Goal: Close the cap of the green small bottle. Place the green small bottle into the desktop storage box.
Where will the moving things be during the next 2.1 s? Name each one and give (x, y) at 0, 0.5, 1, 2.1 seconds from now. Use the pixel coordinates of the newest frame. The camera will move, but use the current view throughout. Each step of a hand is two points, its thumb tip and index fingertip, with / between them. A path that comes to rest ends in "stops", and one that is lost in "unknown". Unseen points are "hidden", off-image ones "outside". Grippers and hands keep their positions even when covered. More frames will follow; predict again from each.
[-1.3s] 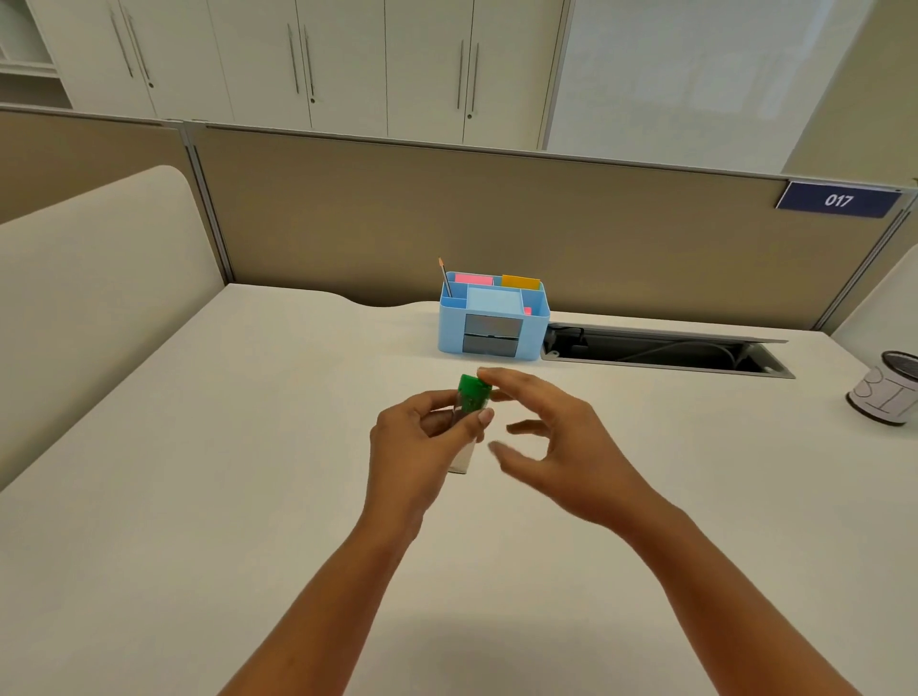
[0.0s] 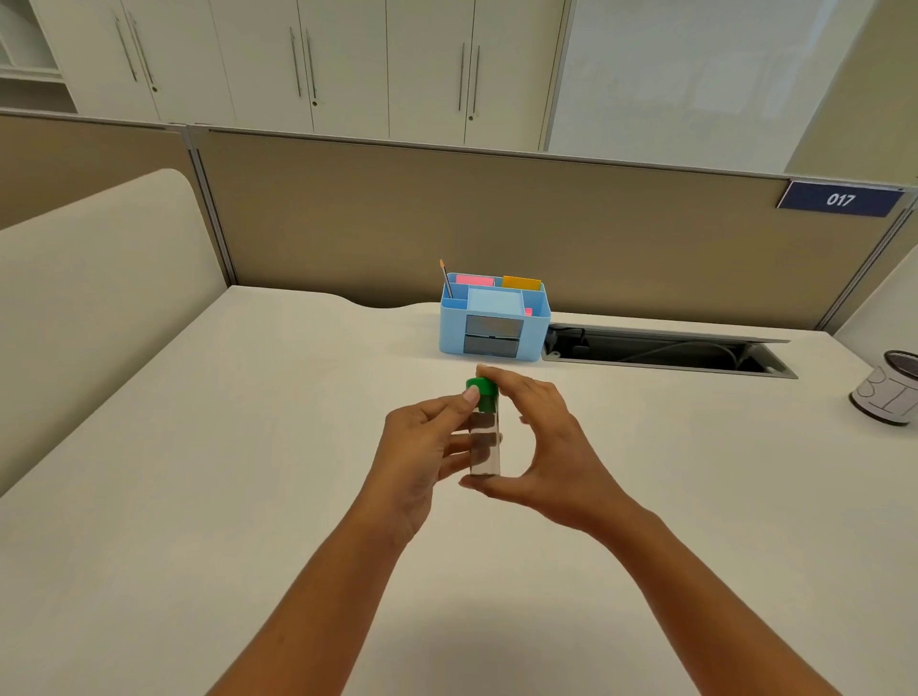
small clear bottle with green cap: (483, 426) (471, 419) (480, 386) (491, 294)
left hand: (476, 387)/(489, 389) (460, 395)/(462, 388) (438, 382)/(437, 390) (449, 380)/(424, 367)
right hand: (453, 477)/(477, 366) (463, 428)/(468, 387) (475, 393)/(483, 363) (491, 300)/(494, 290)

